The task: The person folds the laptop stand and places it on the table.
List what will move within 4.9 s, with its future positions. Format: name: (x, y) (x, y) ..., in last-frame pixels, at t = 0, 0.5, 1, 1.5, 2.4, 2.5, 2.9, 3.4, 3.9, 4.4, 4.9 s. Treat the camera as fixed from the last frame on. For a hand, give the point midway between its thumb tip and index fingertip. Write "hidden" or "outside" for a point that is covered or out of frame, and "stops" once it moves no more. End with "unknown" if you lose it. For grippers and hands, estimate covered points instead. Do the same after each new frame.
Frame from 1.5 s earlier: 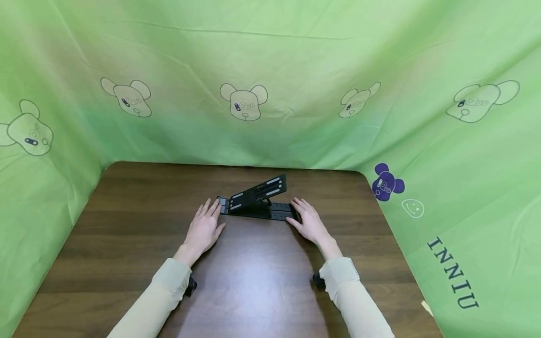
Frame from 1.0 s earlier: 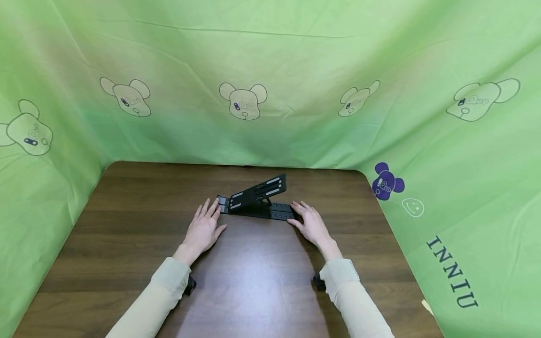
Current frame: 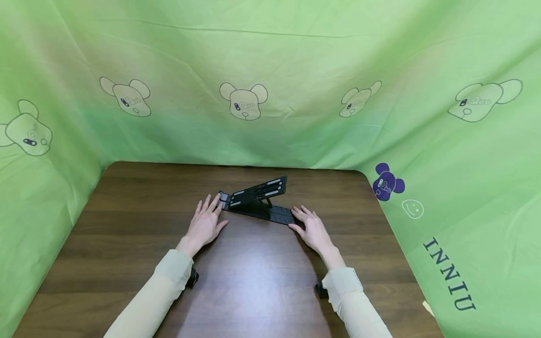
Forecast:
left hand: (239, 212) (240, 211) (240, 209) (242, 206) (244, 198) (245, 197) (245, 195) (242, 197) (255, 215) (262, 218) (264, 217)

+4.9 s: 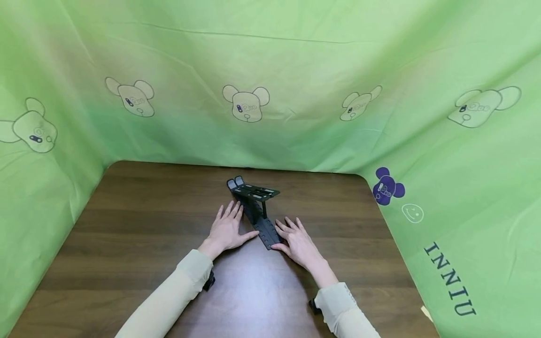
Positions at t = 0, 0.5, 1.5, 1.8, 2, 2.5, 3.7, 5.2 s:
right hand: (288, 236) (285, 238) (279, 240) (278, 240) (277, 241) (281, 233) unknown

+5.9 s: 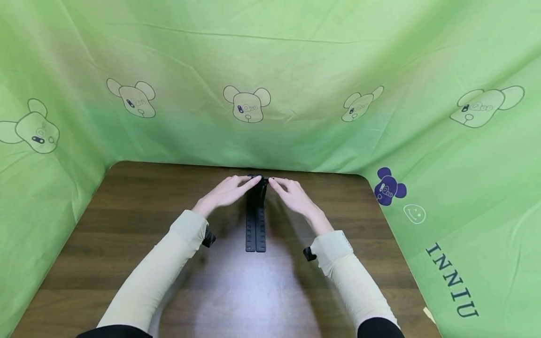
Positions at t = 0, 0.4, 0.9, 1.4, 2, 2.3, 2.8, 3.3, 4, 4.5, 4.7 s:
black folding laptop stand: (256, 207) (256, 203) (256, 200) (256, 197) (256, 194) (256, 194) (256, 193) (255, 194) (256, 194) (257, 200) (256, 201)
left hand: (271, 177) (271, 172) (272, 165) (274, 158) (273, 152) (273, 151) (272, 157) (265, 167) (266, 169) (266, 175) (267, 177)
right hand: (284, 180) (284, 173) (283, 167) (283, 162) (280, 156) (282, 155) (282, 157) (281, 168) (280, 170) (281, 176) (280, 177)

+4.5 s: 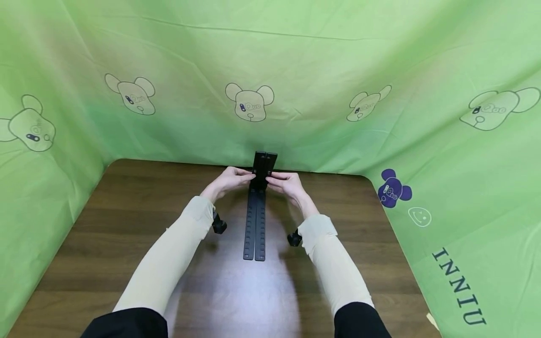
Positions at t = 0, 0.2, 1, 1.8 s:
black folding laptop stand: (258, 200) (258, 202) (256, 211) (256, 217)
left hand: (268, 176) (269, 177) (267, 191) (266, 205)
right hand: (284, 176) (282, 178) (279, 191) (276, 206)

